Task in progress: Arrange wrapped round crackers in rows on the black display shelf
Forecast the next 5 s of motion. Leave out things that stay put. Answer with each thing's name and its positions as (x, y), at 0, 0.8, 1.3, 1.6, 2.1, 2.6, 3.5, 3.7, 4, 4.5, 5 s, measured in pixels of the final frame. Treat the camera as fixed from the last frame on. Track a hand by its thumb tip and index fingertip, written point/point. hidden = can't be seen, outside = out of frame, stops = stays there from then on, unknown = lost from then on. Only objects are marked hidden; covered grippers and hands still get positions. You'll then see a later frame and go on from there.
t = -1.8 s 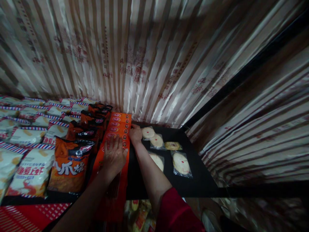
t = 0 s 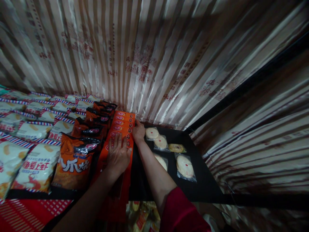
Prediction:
left hand: (129, 147)/(127, 137) (129, 148)/(126, 139) (128, 149)/(126, 139) (128, 149)/(126, 139) (128, 149)/(125, 139) (127, 149)/(125, 139) (126, 149)/(125, 139) (127, 148)/(125, 139) (126, 148)/(126, 138) (142, 176)/(144, 166) (147, 224)/(150, 206)
right hand: (135, 127)/(135, 120) (134, 136)/(133, 127) (131, 135)/(131, 127) (129, 135)/(130, 126) (129, 134)/(129, 126) (129, 134)/(129, 126) (134, 141)/(130, 133) (136, 146)/(131, 137) (141, 155)/(134, 143) (160, 173)/(154, 161) (163, 187)/(160, 172)

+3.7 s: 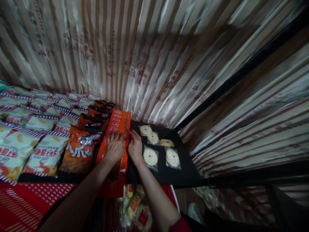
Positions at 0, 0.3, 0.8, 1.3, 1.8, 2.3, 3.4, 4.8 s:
left hand: (124, 141)/(123, 134) (124, 141)/(123, 133) (137, 163)/(139, 155) (141, 196)/(143, 185) (125, 176)/(124, 160) (122, 168)/(119, 154) (121, 167)/(118, 154) (120, 162)/(118, 153)
right hand: (133, 139)/(128, 131) (136, 147)/(131, 137) (152, 161)/(148, 151) (154, 172)/(152, 161) (154, 172)/(153, 161) (142, 172)/(139, 162) (147, 194)/(143, 180) (155, 167)/(152, 158)

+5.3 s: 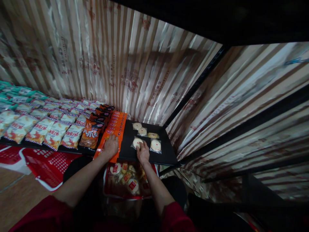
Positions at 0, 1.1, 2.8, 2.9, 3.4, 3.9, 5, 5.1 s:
wrapped round white cracker with red label: (138, 143) (138, 143) (139, 144) (139, 144) (140, 145) (137, 144) (132, 145) (132, 145)
right hand: (138, 147)/(139, 143) (138, 147)/(139, 143) (140, 148)/(141, 144) (140, 148)/(141, 144) (141, 150)/(147, 143) (137, 149)/(142, 142) (135, 151)/(133, 145) (135, 150)/(133, 145)

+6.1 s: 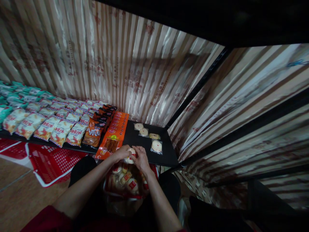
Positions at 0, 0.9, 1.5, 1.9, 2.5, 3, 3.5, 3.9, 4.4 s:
wrapped round white cracker with red label: (130, 155) (127, 163) (129, 155) (133, 146) (138, 132) (136, 122) (144, 126) (141, 124) (137, 120)
wrapped round white cracker with red dot: (143, 131) (143, 131) (143, 131) (143, 131) (143, 131) (143, 131) (153, 137) stops
small yellow wrapped snack: (154, 136) (154, 136) (154, 136) (154, 136) (154, 136) (154, 136) (161, 137) stops
left hand: (130, 154)/(131, 153) (125, 159)/(126, 160) (127, 152)/(128, 153) (131, 142)/(133, 143) (134, 132)/(133, 128) (133, 126)/(134, 125) (139, 131)/(140, 128) (137, 129)/(139, 127) (134, 127)/(135, 123)
right hand: (132, 155)/(132, 147) (128, 160)/(128, 156) (130, 154)/(132, 152) (133, 146)/(134, 146) (139, 131)/(139, 133) (138, 121)/(137, 123) (145, 125)/(144, 128) (142, 126)/(142, 126) (139, 123)/(140, 121)

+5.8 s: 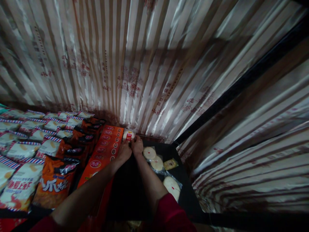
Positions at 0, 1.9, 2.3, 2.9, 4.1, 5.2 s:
wrapped round white cracker with red label: (150, 153) (137, 163) (138, 174) (138, 181) (133, 191) (131, 182)
left hand: (128, 147)/(131, 142) (135, 166)/(135, 160) unknown
right hand: (133, 139)/(135, 137) (136, 164)/(137, 159) (140, 173)/(140, 170) (144, 179)/(139, 180) (139, 195)/(143, 186) (135, 183)/(136, 181)

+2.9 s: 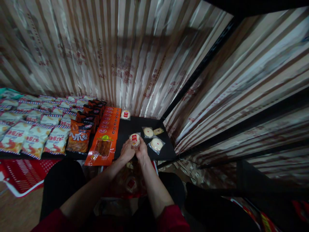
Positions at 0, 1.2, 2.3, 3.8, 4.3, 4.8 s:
wrapped round white cracker with red label: (135, 139) (132, 144) (130, 140) (127, 122) (126, 119) (126, 117)
left hand: (133, 147)/(135, 141) (127, 145)/(131, 140) (124, 138)/(126, 133) (125, 129)/(128, 124) (126, 127)/(128, 121) (126, 126)/(128, 119)
right hand: (139, 137)/(136, 137) (136, 144)/(139, 141) (133, 139)/(133, 138) (130, 123)/(130, 122) (130, 120)/(130, 119) (130, 119)/(130, 117)

